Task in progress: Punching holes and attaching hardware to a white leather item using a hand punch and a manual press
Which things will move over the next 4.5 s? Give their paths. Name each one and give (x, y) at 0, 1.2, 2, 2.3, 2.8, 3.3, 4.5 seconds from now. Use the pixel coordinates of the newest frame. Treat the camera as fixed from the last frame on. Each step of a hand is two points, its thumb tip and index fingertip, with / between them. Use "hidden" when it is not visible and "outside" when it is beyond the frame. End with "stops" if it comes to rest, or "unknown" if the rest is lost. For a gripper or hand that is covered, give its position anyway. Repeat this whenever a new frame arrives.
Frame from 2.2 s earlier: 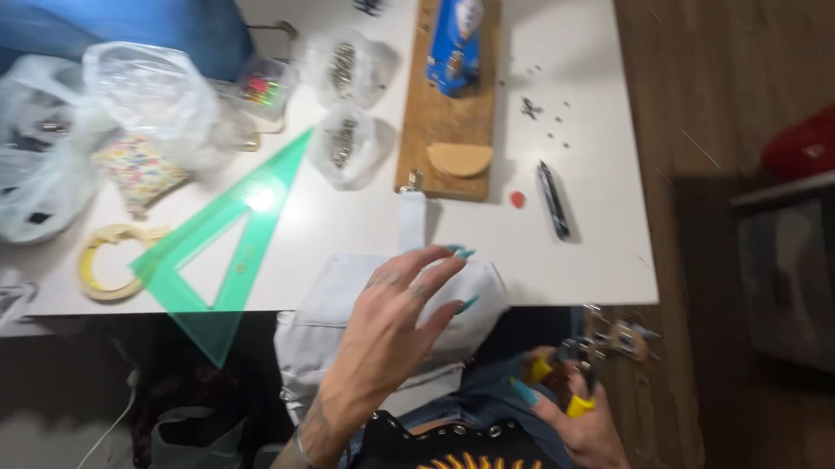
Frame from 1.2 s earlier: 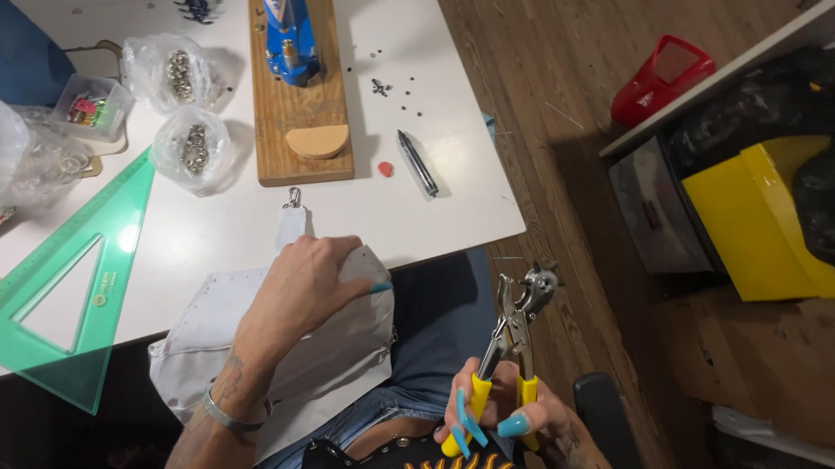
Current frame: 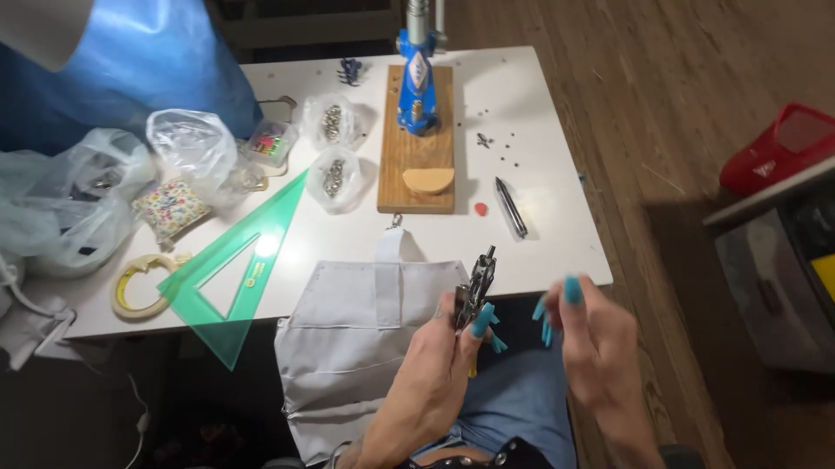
rotary hole punch pliers with yellow handles: (470, 302) (495, 314) (515, 313) (519, 316) (514, 320) (522, 325) (508, 316)
left hand: (476, 318)/(480, 327) (486, 350)/(456, 326) (494, 348)/(475, 338) (479, 342)/(476, 321) (498, 358)/(479, 344) (500, 363)/(482, 339) (492, 354)/(473, 340)
right hand: (572, 283)/(546, 321) (539, 272)/(505, 263) (593, 298)/(516, 230) (561, 289)/(505, 299) (519, 301)/(518, 275) (543, 298)/(543, 267) (526, 290)/(493, 255)

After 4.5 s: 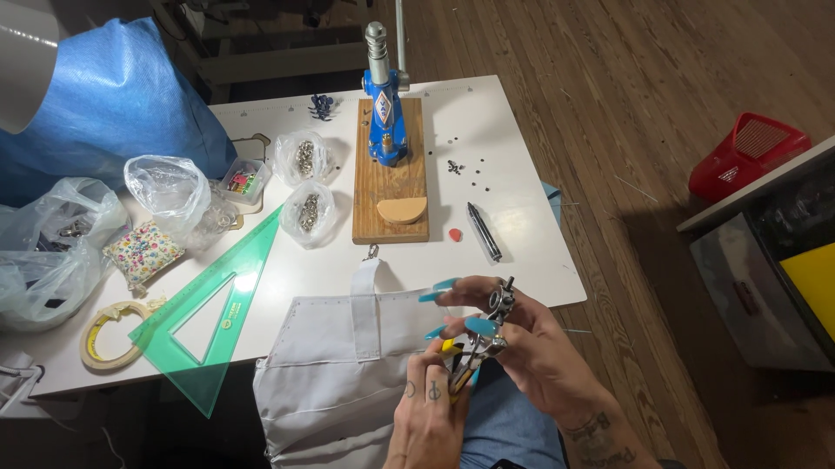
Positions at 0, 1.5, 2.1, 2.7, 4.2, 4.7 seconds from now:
rotary hole punch pliers with yellow handles: (478, 345) (481, 328) (544, 366) (621, 394) (507, 335) (510, 351)
white leather bag with strap: (350, 380) (350, 380) (359, 371) (372, 435) (371, 388) (377, 379)
left hand: (469, 383)/(449, 370) (462, 360)/(464, 405) (453, 327)/(411, 284) (434, 412)/(424, 391) (429, 334)/(431, 334) (427, 322)/(441, 321)
right hand: (486, 323)/(456, 288) (512, 406)/(473, 359) (562, 438)/(547, 410) (579, 443)/(574, 385) (569, 346)/(527, 294) (568, 355)/(524, 313)

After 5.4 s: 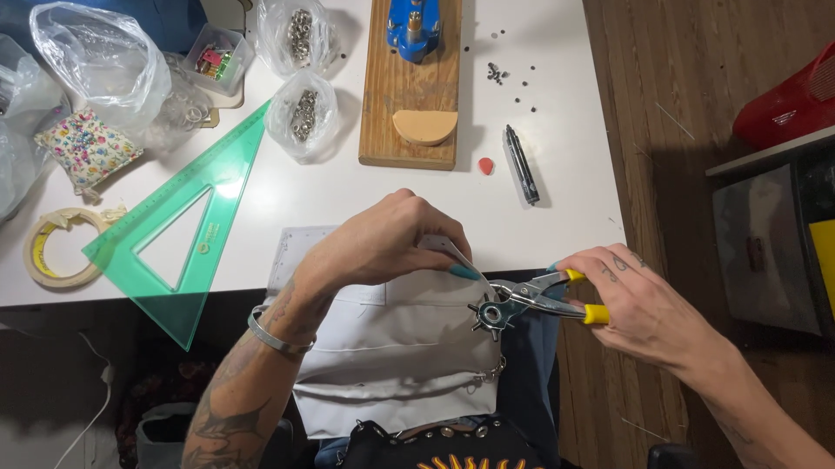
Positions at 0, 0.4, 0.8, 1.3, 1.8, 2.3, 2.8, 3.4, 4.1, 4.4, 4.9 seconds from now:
rotary hole punch pliers with yellow handles: (530, 296) (528, 293) (525, 293) (524, 288) (523, 285) (525, 287) (533, 297) (533, 283) (542, 272) (662, 220) (535, 254)
white leather bag with strap: (391, 335) (388, 336) (382, 338) (385, 334) (385, 332) (380, 331) (386, 323) (380, 316) (379, 317) (379, 320) (373, 322)
left hand: (452, 263)/(465, 268) (448, 263)/(459, 265) (444, 264)/(457, 266) (447, 261)/(454, 263) (444, 257)/(454, 260) (418, 232)/(407, 243) (431, 225)/(421, 241) (424, 222)/(412, 236) (421, 220)/(409, 233) (422, 221)/(410, 234) (419, 225)/(404, 238)
right hand: (595, 314)/(562, 270) (579, 301)/(565, 268) (578, 294)/(563, 269) (576, 290)/(564, 267) (574, 288)/(562, 270) (564, 281)/(576, 263) (587, 295)/(587, 277) (578, 269)/(584, 261) (597, 271)/(579, 227) (629, 311)/(619, 284) (594, 253)/(571, 207)

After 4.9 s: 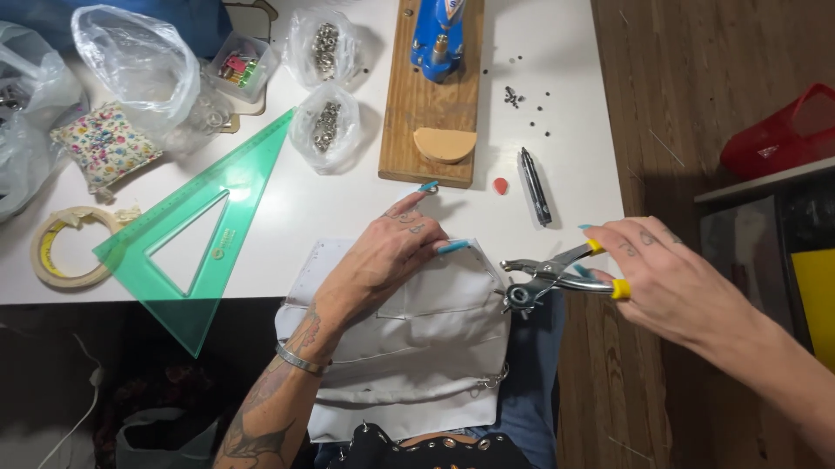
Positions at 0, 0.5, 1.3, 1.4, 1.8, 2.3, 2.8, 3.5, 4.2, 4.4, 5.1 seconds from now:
rotary hole punch pliers with yellow handles: (552, 274) (537, 280) (536, 281) (536, 280) (537, 282) (534, 271) (526, 265) (524, 267) (526, 268) (521, 261) (519, 255)
right hand: (610, 276)/(590, 230) (576, 279)/(574, 251) (587, 278)/(576, 255) (584, 273)/(577, 257) (571, 274)/(583, 255) (575, 271)/(570, 240) (562, 264)/(564, 238) (562, 261)/(563, 240) (564, 256)/(568, 237) (558, 255)/(558, 227) (557, 247)/(557, 227)

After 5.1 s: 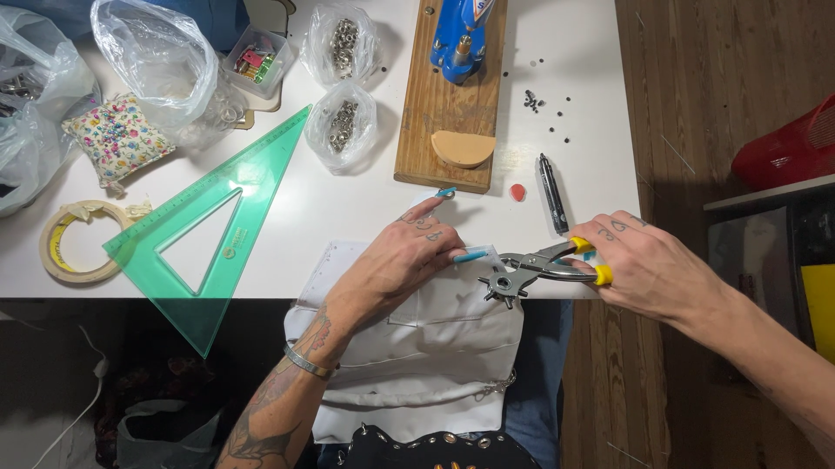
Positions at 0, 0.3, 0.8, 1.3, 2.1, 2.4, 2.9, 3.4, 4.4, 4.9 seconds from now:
rotary hole punch pliers with yellow handles: (538, 264) (538, 265) (537, 264) (532, 256) (523, 249) (524, 249) (525, 247) (524, 247) (524, 247) (538, 257)
left hand: (466, 252)/(450, 258) (467, 251)/(451, 256) (464, 254)/(447, 259) (446, 244)/(431, 256) (445, 241)/(429, 254) (444, 241)/(429, 256) (449, 243)/(432, 253) (445, 243)/(434, 254) (445, 245)/(431, 253) (357, 264)/(330, 223)
right hand: (578, 258)/(577, 238) (582, 255)/(577, 238) (581, 249)/(587, 244) (571, 249)/(571, 222) (573, 246)/(561, 225) (574, 246)/(562, 225) (575, 242)/(559, 217) (567, 241)/(563, 222) (569, 227)/(575, 224) (590, 242)/(590, 238)

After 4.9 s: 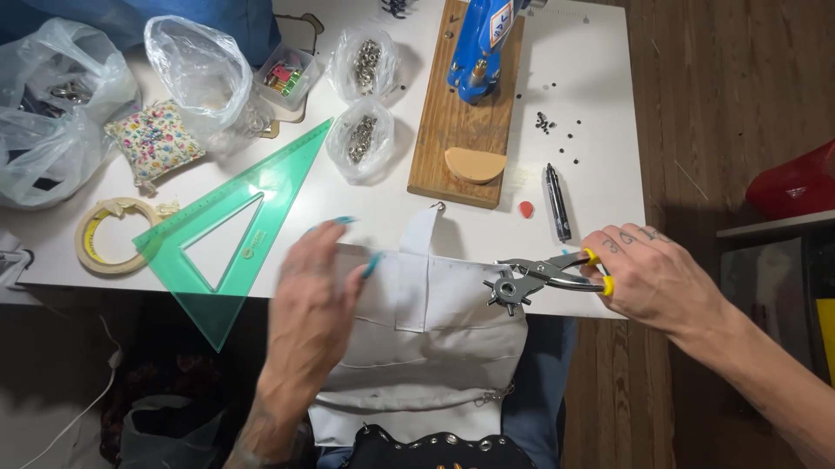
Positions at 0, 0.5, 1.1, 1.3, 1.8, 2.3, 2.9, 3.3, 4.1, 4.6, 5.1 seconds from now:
rotary hole punch pliers with yellow handles: (541, 272) (587, 242) (703, 296) (672, 317) (700, 288) (741, 236) (551, 265) (525, 263) (499, 224) (504, 235) (505, 234)
left hand: (366, 269)/(343, 228) (318, 333)/(292, 322) (272, 342)/(252, 341) (285, 345)/(260, 331) (301, 342)/(283, 322) (304, 330)/(280, 310) (441, 265)/(456, 241) (409, 256)/(437, 255) (384, 260)/(427, 264) (390, 265)/(428, 263) (393, 262)/(429, 264)
right hand: (593, 260)/(592, 256) (609, 287)/(591, 260) (675, 323)/(654, 288) (666, 324)/(652, 281) (688, 308)/(706, 290) (693, 298)/(689, 282) (590, 286)/(584, 255) (585, 274)/(558, 236) (547, 149)/(540, 156) (547, 167)/(539, 171) (540, 178)/(553, 167)

